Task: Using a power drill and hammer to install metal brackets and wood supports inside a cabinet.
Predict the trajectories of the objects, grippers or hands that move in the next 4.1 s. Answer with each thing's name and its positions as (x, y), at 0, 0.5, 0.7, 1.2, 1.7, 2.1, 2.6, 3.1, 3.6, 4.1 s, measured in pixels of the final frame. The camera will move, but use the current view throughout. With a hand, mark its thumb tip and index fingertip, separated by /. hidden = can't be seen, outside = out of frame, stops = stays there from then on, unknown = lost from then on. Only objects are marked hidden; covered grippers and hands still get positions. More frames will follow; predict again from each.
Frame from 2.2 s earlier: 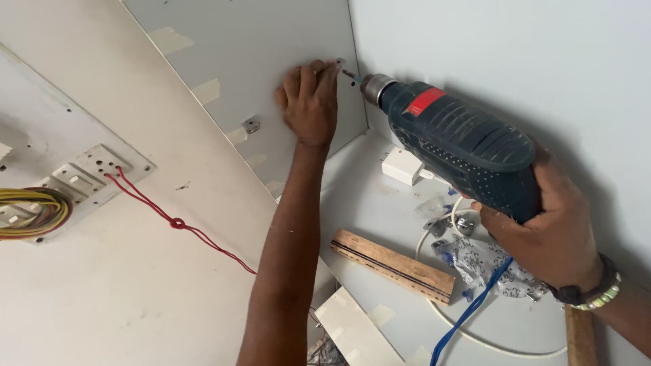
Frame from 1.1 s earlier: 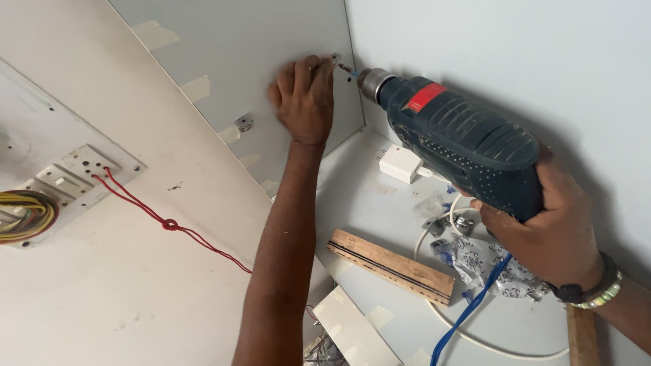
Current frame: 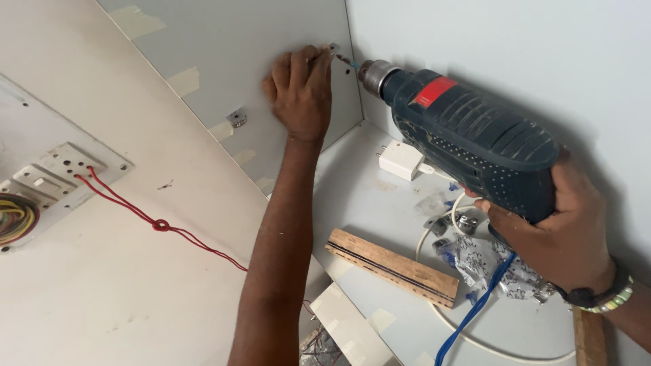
dark blue corded power drill: (470, 130) (473, 132) (470, 132) (458, 128) (426, 143) (475, 149) (482, 205) (458, 239) (445, 232) (442, 228)
wooden-handled hammer: (590, 340) (590, 340) (590, 340) (590, 340) (590, 340) (590, 340) (590, 340) (590, 340) (520, 201) (465, 93)
left hand: (325, 52)/(324, 50) (328, 52)/(326, 48) (326, 52)/(325, 51) (327, 58)/(326, 53) (321, 57)/(320, 49) (340, 39)/(340, 30) (341, 24)/(339, 11) (431, 240)/(443, 174) (419, 240)/(424, 175) (416, 237)/(420, 171)
right hand: (485, 203)/(510, 155) (490, 205)/(512, 156) (484, 204)/(515, 139) (478, 198)/(513, 123) (465, 210)/(474, 124) (513, 220)/(516, 149) (523, 273)/(534, 192) (498, 297)/(506, 216) unknown

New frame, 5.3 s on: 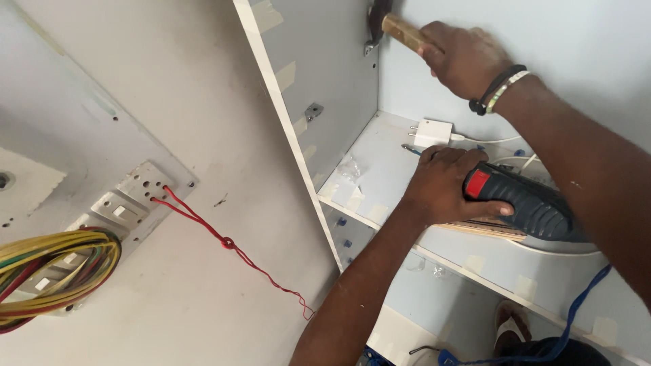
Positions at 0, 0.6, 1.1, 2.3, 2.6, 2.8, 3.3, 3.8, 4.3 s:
dark blue corded power drill: (514, 199) (513, 197) (511, 198) (533, 206) (523, 205) (519, 202) (533, 180) outside outside
wooden-handled hammer: (432, 53) (426, 50) (433, 43) (558, 93) outside outside outside stops
left hand: (508, 221)/(482, 156) (506, 219)/(482, 156) (506, 221)/(482, 158) (512, 223)/(490, 163) (505, 236)/(497, 151) (498, 235)/(490, 159) (513, 218)/(492, 143) (525, 196)/(526, 189) (596, 209)/(595, 205)
right hand: (426, 36)/(429, 35) (419, 49)/(419, 40) (428, 42)/(429, 33) (566, 114)/(575, 99) outside (641, 241)/outside (540, 227)/(563, 175) outside outside

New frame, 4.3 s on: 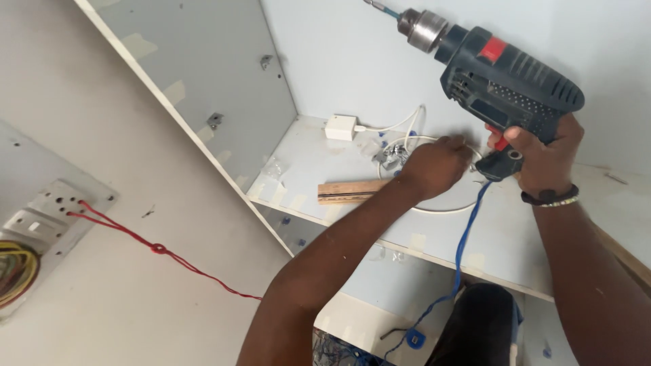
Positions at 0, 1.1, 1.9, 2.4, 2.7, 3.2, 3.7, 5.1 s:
dark blue corded power drill: (509, 79) (437, 123) (393, 125) (382, 125) (379, 123) (386, 120) (380, 111) (488, 190)
plywood block: (366, 190) (366, 190) (366, 190) (366, 190) (366, 190) (366, 190) (366, 190) (351, 204)
small screw: hidden (313, 87) (288, 80) (275, 76) (275, 76) (272, 76) (258, 79) hidden
left hand: (462, 164)/(461, 161) (298, 85)/(306, 83) (278, 82)/(291, 73) (277, 82)/(286, 68) (278, 82)/(286, 69) (280, 82)/(290, 70) (338, 103)/(347, 104) (346, 216)/(337, 193)
right hand: (507, 127)/(512, 110) (448, 161)/(461, 145) (410, 152)/(405, 141) (399, 148)/(393, 141) (394, 147)/(392, 141) (396, 137)/(399, 138) (392, 140)/(410, 134) (509, 202)/(499, 204)

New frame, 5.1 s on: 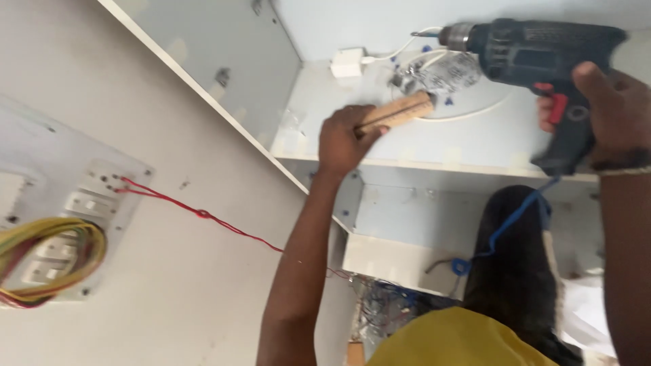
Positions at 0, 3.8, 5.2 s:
dark blue corded power drill: (544, 59) (534, 76) (534, 76)
plywood block: (392, 114) (270, 48) (275, 44)
left hand: (387, 131)/(373, 110) (289, 67)/(276, 70) (279, 47)/(253, 22)
right hand: (574, 62)/(557, 75) (534, 42)/(554, 50) (525, 54)/(531, 72)

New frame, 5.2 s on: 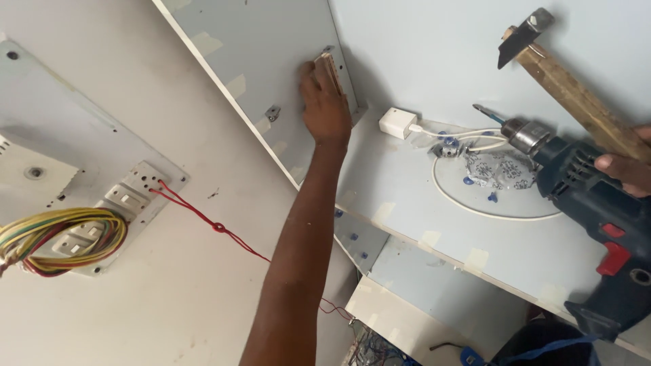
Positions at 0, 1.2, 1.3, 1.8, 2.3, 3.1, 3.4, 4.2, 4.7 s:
wooden-handled hammer: (582, 107) (493, 155) stops
plywood block: (332, 85) (341, 125) (352, 124) (332, 99) (328, 96) (300, 127) (298, 127) (306, 122) (334, 96)
left hand: (336, 87)/(318, 59) (353, 181)/(351, 183) (356, 185)/(354, 184) (332, 186)/(335, 180) (325, 190)/(332, 191) (332, 195)/(335, 191) (331, 195)/(334, 192) (333, 197)/(338, 191) (335, 199)/(342, 192)
right hand: (588, 173)/(590, 191) (369, 131)/(395, 115) (339, 132)/(366, 123) (326, 116)/(342, 96) (322, 113)/(340, 97) (294, 146)/(311, 133) (293, 149)/(309, 133) (302, 140)/(321, 127) (326, 112)/(345, 106)

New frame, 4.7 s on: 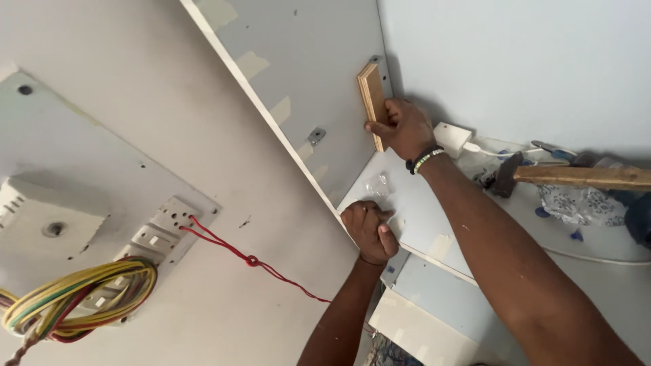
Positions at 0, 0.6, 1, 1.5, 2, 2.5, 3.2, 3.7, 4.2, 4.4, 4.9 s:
plywood block: (374, 107) (370, 106) (338, 144) (342, 146) (344, 144) (347, 143) (345, 146) (345, 146) (351, 141) (373, 112) (375, 107)
right hand: (367, 125)/(386, 117) (364, 127)/(384, 120) (335, 168)/(353, 146) (337, 169)/(354, 145) (338, 170)/(361, 152) (340, 171)/(364, 154) (339, 170)/(362, 158) (339, 171)/(364, 158) (346, 162)/(369, 149) (361, 133)/(383, 128) (366, 128)/(388, 118)

